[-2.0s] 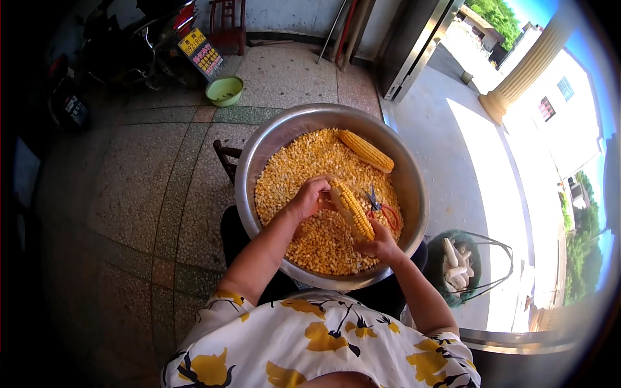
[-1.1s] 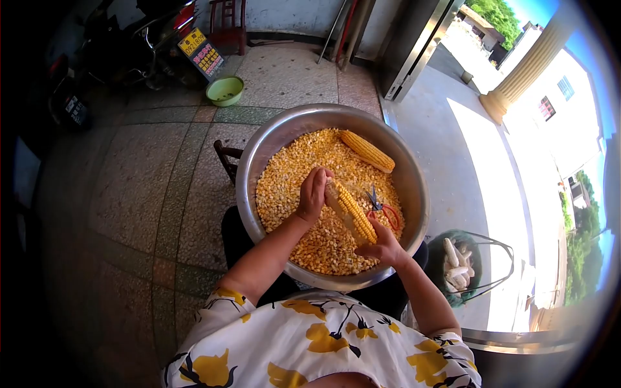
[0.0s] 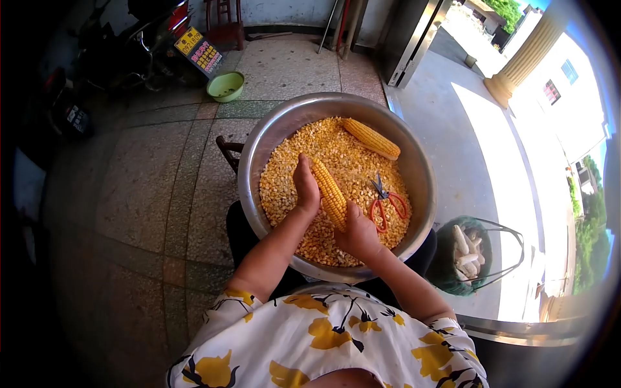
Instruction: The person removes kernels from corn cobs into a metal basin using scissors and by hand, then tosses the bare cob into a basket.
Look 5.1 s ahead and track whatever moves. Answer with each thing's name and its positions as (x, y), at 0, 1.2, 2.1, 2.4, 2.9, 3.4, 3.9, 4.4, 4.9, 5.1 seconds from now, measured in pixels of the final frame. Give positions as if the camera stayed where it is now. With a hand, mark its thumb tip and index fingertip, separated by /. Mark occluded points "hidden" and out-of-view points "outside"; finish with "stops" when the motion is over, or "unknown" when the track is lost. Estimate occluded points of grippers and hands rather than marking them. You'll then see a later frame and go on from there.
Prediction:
partly shelled yellow corn cob: (330, 193) (336, 184) (332, 174) (328, 178) (331, 176) (327, 178) (321, 194) (329, 198) (339, 192) (330, 194)
left hand: (298, 156)/(314, 160) (317, 158)/(343, 168) (311, 154)/(324, 161) (306, 159)/(330, 167) (297, 151)/(320, 153) (294, 148)/(308, 148) (285, 147)/(303, 155) (300, 149)/(311, 159) (308, 153)/(324, 160) (301, 152)/(315, 163)
right hand: (339, 231)/(349, 203) (328, 223)/(335, 197) (324, 215)/(328, 199) (322, 217)/(346, 180) (334, 217)/(348, 194) (327, 222)/(340, 194) (328, 240)/(335, 212) (348, 239)/(353, 213) (363, 229)/(365, 206) (354, 235)/(357, 212)

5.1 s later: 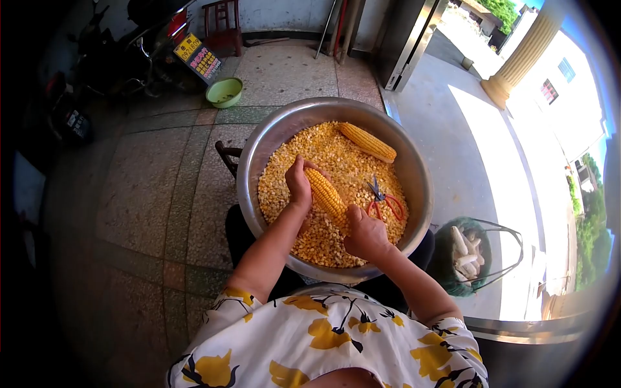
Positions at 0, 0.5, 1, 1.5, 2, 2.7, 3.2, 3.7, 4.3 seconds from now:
partly shelled yellow corn cob: (326, 196) (335, 190) (337, 190) (334, 187) (342, 177) (373, 194) (369, 192) (367, 195) (365, 196)
left hand: (298, 156)/(312, 166) (307, 159)/(329, 165) (310, 156)/(324, 162) (320, 161)/(324, 161) (330, 167)/(342, 170) (355, 214)/(358, 190) (372, 218)/(368, 206) (364, 220)/(357, 203) (364, 221)/(357, 205)
right hand: (351, 236)/(353, 213) (349, 233)/(360, 208) (337, 232)/(339, 214) (329, 230)/(333, 219) (328, 223)/(339, 195) (400, 201)/(390, 188) (400, 164)/(387, 153) (389, 185)/(382, 171) (384, 189)/(380, 179)

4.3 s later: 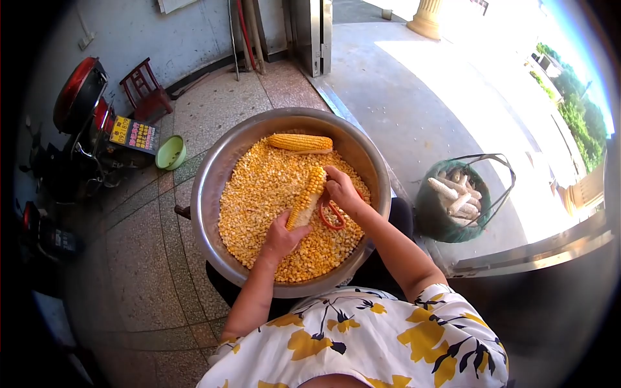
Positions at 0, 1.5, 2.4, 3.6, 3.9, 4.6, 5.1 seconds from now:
partly shelled yellow corn cob: (307, 202) (305, 211) (301, 212) (309, 224) (311, 226) (299, 220) (299, 218)
left hand: (311, 228)/(302, 214) (306, 231)/(312, 224) (296, 239)/(284, 211) (298, 247)/(294, 221) (299, 250)/(296, 222) (302, 251)/(298, 227) (303, 249)/(299, 230)
right hand: (324, 185)/(317, 176) (317, 161)/(302, 163) (320, 171)/(311, 174) (332, 201)/(324, 194) (333, 208)/(326, 201) (319, 186)/(301, 182) (320, 177)/(305, 176)

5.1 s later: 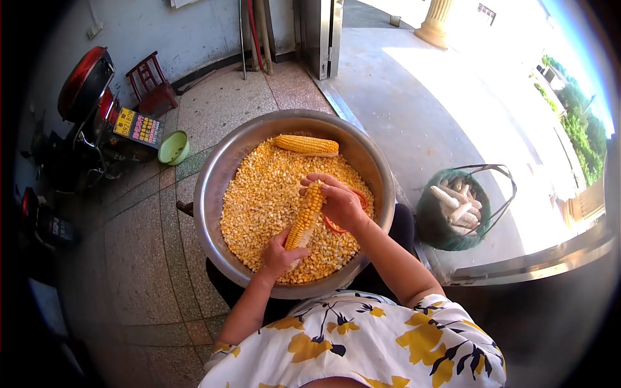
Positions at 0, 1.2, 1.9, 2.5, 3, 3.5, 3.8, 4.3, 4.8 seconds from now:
partly shelled yellow corn cob: (305, 219) (305, 223) (306, 228) (309, 233) (309, 229) (305, 223) stops
left hand: (307, 251)/(302, 232) (303, 255)/(305, 239) (299, 258)/(303, 244) (299, 263)/(304, 249) (304, 257)/(302, 239) (305, 252)/(300, 228) (306, 255)/(298, 233) (304, 249)/(297, 230) (305, 250)/(298, 228)
right hand: (328, 179)/(313, 178) (333, 198)/(316, 189) (335, 200)/(324, 200) (342, 212)/(334, 212) (338, 205)/(324, 203) (330, 201)/(322, 207) (329, 204)/(326, 209) (323, 202)/(322, 204) (329, 197)/(324, 210)

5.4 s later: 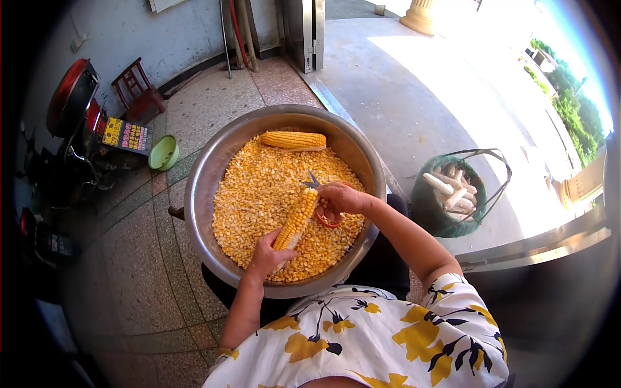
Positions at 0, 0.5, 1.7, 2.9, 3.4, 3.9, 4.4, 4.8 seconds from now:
partly shelled yellow corn cob: (295, 225) (292, 223) (301, 223) (292, 215) (283, 218) (286, 215) (292, 224) (288, 219)
left hand: (296, 253)/(292, 233) (293, 250)/(294, 238) (304, 253)/(294, 228) (297, 231)/(297, 232) (269, 222)/(293, 236) (272, 221)/(296, 235) (281, 228)/(301, 238) (274, 222)/(300, 234)
right hand: (320, 191)/(318, 207) (317, 189)/(304, 181) (316, 183)/(305, 187) (296, 160)/(287, 177) (295, 157)/(281, 173) (299, 161)/(289, 166) (296, 170)/(295, 178) (298, 162)/(288, 175)

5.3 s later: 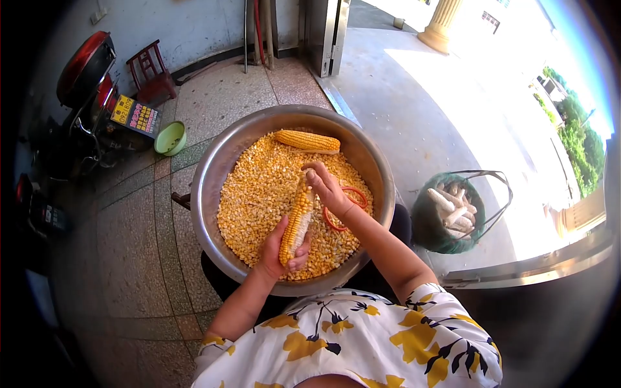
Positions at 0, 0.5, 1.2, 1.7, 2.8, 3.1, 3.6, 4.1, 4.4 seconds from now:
partly shelled yellow corn cob: (298, 219) (306, 220) (304, 206) (304, 209) (305, 215) (310, 220) (303, 212) (310, 216) (308, 218)
left hand: (286, 219)/(309, 234) (295, 222)/(313, 234) (310, 227)/(303, 224) (315, 231)/(303, 225) (302, 237)/(310, 231) (321, 243)/(316, 230) (311, 240)/(298, 221) (297, 244)/(292, 211) (301, 242)/(295, 211)
right hand: (311, 174)/(307, 173) (323, 168)/(312, 175) (318, 159)/(300, 169) (315, 160)/(303, 171) (326, 157)/(312, 169) (309, 175)/(310, 172) (322, 176)/(310, 174) (327, 183)/(321, 184) (329, 184)/(320, 189)

